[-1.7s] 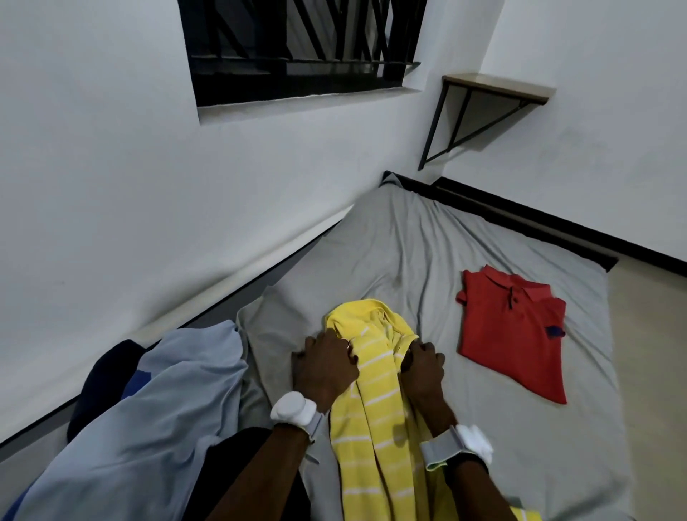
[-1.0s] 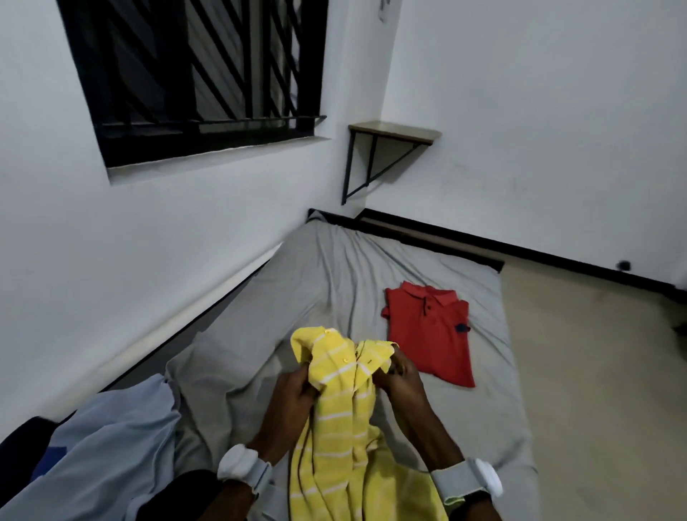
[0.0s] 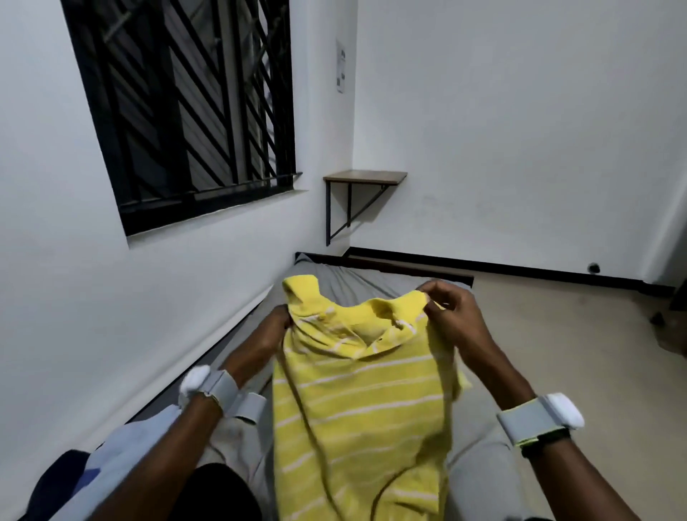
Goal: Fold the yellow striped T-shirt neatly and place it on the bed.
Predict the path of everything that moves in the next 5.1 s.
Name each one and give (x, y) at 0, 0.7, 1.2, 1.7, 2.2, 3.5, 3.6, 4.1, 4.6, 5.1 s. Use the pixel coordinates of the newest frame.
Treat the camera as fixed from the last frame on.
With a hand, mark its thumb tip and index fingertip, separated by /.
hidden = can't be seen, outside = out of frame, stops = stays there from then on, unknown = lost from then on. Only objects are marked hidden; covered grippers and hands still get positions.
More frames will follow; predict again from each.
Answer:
yellow striped polo T-shirt: (365, 414) (357, 394) (368, 364) (375, 351) (400, 358) (374, 505) (373, 502) (373, 510) stops
left hand: (304, 310)/(312, 314) (282, 244)/(275, 243) (280, 198)/(272, 194) (268, 162)/(267, 173) (262, 139)/(262, 165) (364, 407)/(361, 401) (357, 394)/(361, 384) (365, 422)/(368, 420) (368, 413)/(366, 413) (371, 408)/(369, 407)
right hand: (421, 302)/(416, 301) (448, 320)/(446, 294) (483, 268)/(468, 264) (518, 193)/(502, 206) (552, 162)/(548, 211) (385, 414)/(394, 426) (397, 408)/(393, 398) (375, 401)/(394, 439) (380, 408)/(383, 413) (377, 413)/(376, 415)

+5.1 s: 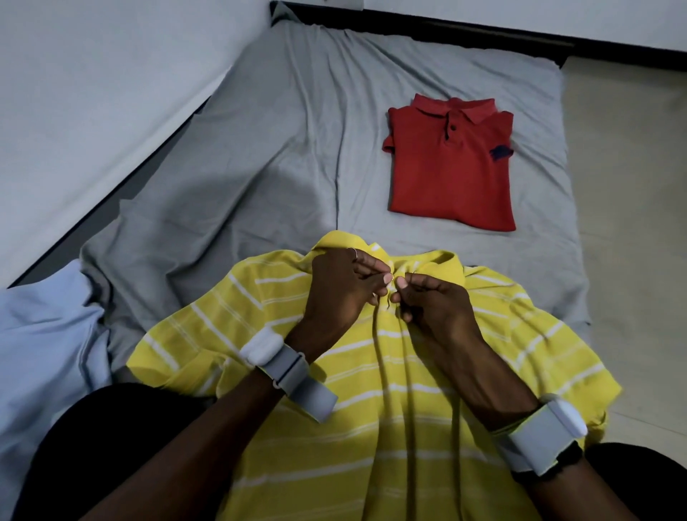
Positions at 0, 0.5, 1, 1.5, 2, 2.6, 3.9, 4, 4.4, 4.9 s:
left hand: (387, 274)/(384, 273) (395, 279)/(387, 276) (383, 275)/(378, 276) (378, 284)/(374, 278) (375, 287)/(371, 262) (392, 287)/(385, 272) (385, 281)/(375, 280) (386, 286)/(376, 282) (378, 279)/(372, 277) (376, 260)/(376, 254)
right hand: (398, 283)/(396, 284) (397, 290)/(397, 288) (390, 281)/(394, 282) (394, 286)/(396, 286) (396, 282)/(397, 283) (402, 280)/(402, 286) (399, 287)/(400, 289) (406, 295)/(400, 292) (409, 286)/(403, 293) (408, 263)/(406, 287)

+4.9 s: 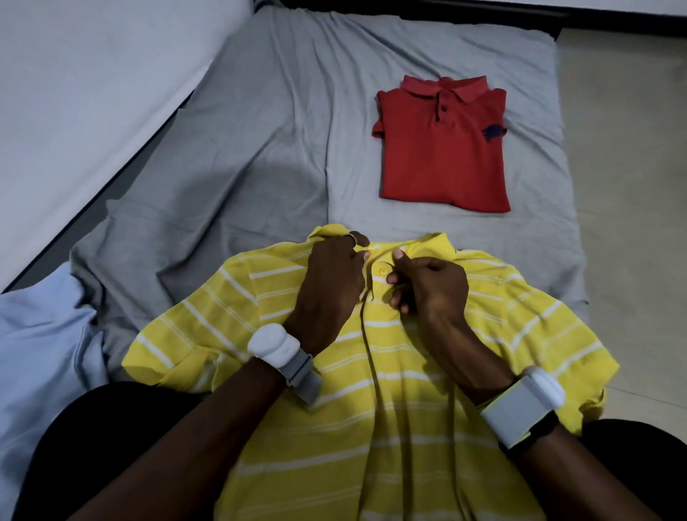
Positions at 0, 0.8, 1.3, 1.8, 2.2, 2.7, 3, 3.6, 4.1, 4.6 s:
yellow striped polo T-shirt: (378, 403) (377, 405) (378, 404) (377, 403) (378, 405) (377, 404) (378, 400) (398, 326) hidden hidden
left hand: (365, 249)/(366, 243) (367, 239)/(363, 242) (379, 249)/(376, 248) (381, 254)/(377, 253) (381, 257)/(382, 255) (349, 250)/(354, 235) (265, 273)/(246, 259) (147, 83)/(162, 111) unknown
right hand: (398, 250)/(397, 275) (392, 255)/(396, 258) (386, 262)/(389, 259) (389, 258)/(387, 261) (392, 264)/(389, 268) (398, 247)/(398, 260) (459, 261)/(481, 257) (604, 167)/(614, 133) unknown

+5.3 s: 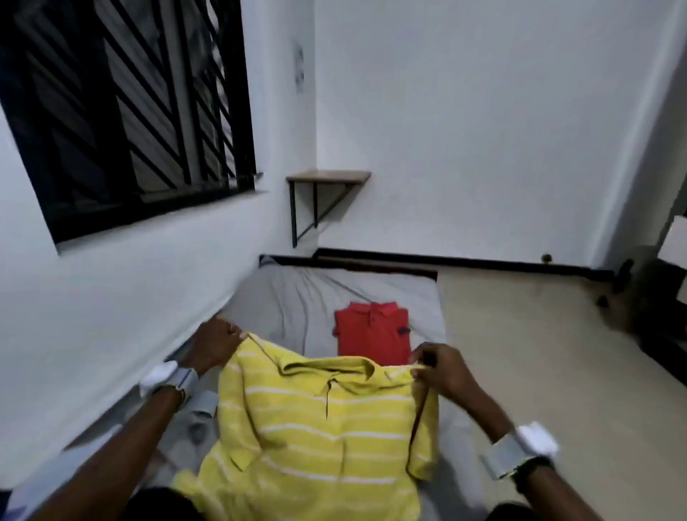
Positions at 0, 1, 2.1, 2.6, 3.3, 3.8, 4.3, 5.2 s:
yellow striped polo T-shirt: (327, 457) (326, 510) (329, 490) (335, 335) (376, 260) (341, 289) (374, 290) (364, 318)
left hand: (250, 331)/(236, 351) (252, 393)/(241, 401) (261, 372)/(261, 374) (202, 165)/(197, 159) (199, 48)/(190, 43) (330, 57)/(336, 64) (334, 72)/(335, 130) (239, 183)/(235, 171)
right hand: (417, 383)/(411, 368) (420, 440)/(411, 429) (427, 425)/(426, 416) (501, 204)/(501, 197) (609, 85)/(605, 74) (397, 121)/(390, 99) (368, 143)/(371, 134) (477, 185)/(473, 171)

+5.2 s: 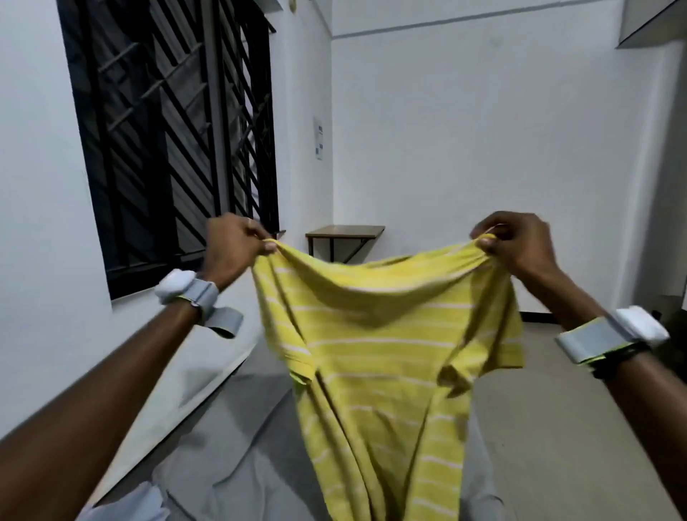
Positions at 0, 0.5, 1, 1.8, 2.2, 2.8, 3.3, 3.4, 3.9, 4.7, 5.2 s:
yellow striped polo T-shirt: (384, 371) (377, 340) (389, 381) (362, 491) (359, 511) (365, 513) (371, 517) outside outside outside outside
left hand: (276, 252)/(273, 243) (233, 215)/(232, 215) (237, 235)/(234, 241) (297, 401)/(298, 403) (286, 464)/(279, 470) outside outside outside outside outside outside
right hand: (479, 251)/(474, 240) (545, 221)/(536, 213) (563, 204)/(558, 198) (431, 405)/(432, 398) (424, 476)/(426, 456) outside outside outside outside outside outside

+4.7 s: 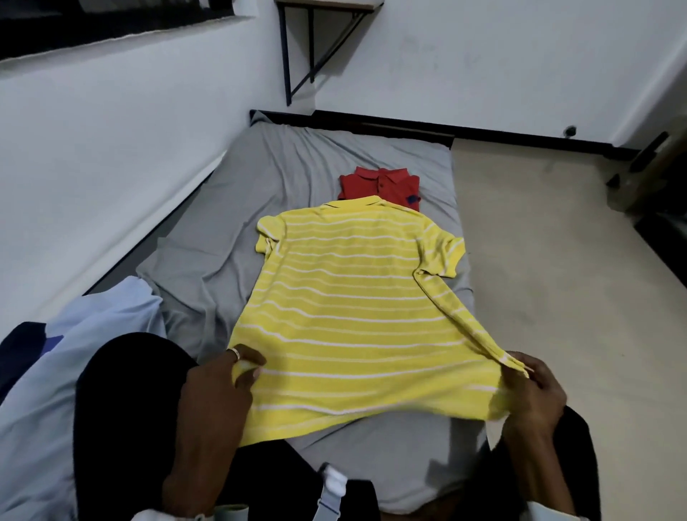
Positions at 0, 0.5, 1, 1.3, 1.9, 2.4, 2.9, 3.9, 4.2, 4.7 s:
yellow striped polo T-shirt: (360, 312) (361, 320) (356, 321) (360, 318) (363, 311) (377, 316) (396, 320) (388, 320) (393, 314) (393, 314)
left hand: (256, 369)/(261, 364) (242, 426)/(252, 398) (250, 312)/(258, 311) (276, 255)/(272, 252) (285, 238)/(279, 230) (288, 232)/(290, 217) (333, 250)/(330, 225) (325, 437)/(325, 429) (319, 416)/(318, 423) (327, 275)/(320, 263)
right hand: (503, 380)/(501, 361) (510, 408)/(512, 398) (311, 396)/(309, 380) (232, 381)/(228, 357) (233, 394)/(232, 376) (289, 405)/(286, 375) (339, 422)/(341, 369) (363, 440)/(371, 447) (370, 423)/(378, 427) (355, 289)/(347, 272)

